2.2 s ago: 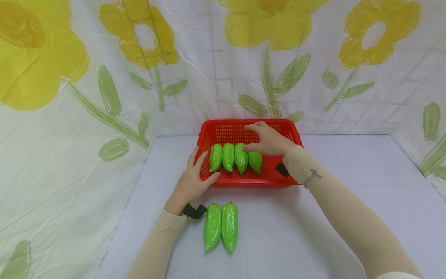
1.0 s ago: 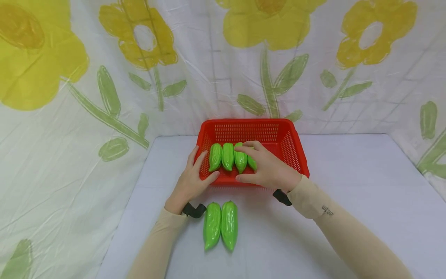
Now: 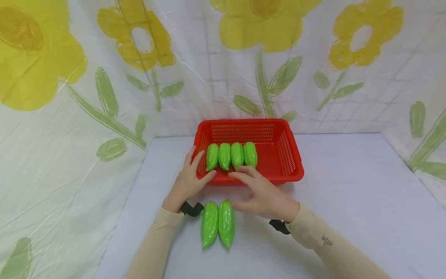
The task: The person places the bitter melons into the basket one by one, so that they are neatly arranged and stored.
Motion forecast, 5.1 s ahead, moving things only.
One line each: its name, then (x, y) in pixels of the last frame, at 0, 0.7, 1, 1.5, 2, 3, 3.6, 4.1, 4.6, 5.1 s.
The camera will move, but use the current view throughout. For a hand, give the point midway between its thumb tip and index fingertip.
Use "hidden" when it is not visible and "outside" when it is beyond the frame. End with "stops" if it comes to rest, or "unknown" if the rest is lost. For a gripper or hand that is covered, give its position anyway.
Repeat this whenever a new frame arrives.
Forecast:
green bitter melon: (226, 223) (226, 223) (226, 223) (226, 223) (226, 223) (230, 222) (233, 218) (236, 205) (246, 191) (250, 174)
right hand: (228, 191) (225, 206) (222, 211) (217, 216) (216, 218) (221, 215) (224, 209) (228, 197) (238, 184) (243, 168)

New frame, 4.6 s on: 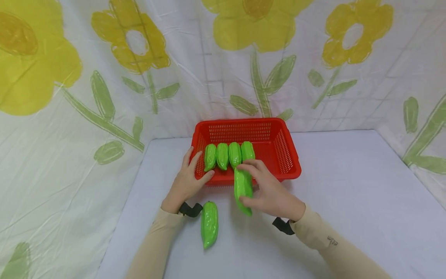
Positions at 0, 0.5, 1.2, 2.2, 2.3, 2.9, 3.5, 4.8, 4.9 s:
green bitter melon: (243, 190) (247, 173) (246, 155) (255, 142) (256, 142) (259, 146) (260, 153) stops
right hand: (235, 183) (240, 167) (238, 150) (248, 137) (249, 136) (250, 141) (251, 148) (248, 139) (247, 138)

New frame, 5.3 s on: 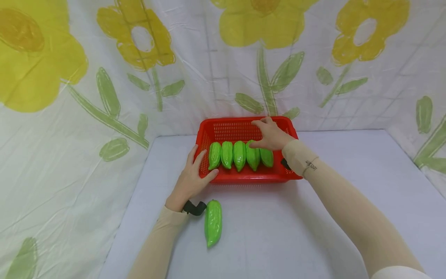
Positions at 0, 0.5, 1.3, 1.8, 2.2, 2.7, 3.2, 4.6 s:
right hand: (248, 134) (243, 137) (237, 150) (225, 173) (216, 194) (209, 211) (204, 214) (209, 212)

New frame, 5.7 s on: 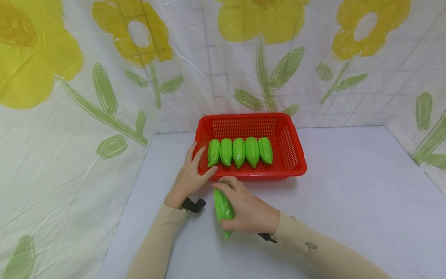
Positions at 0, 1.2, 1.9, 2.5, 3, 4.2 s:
green bitter melon: (224, 212) (250, 167) (262, 145) (268, 137) (272, 139) (278, 155)
right hand: (213, 204) (241, 160) (254, 138) (260, 130) (263, 131) (266, 146)

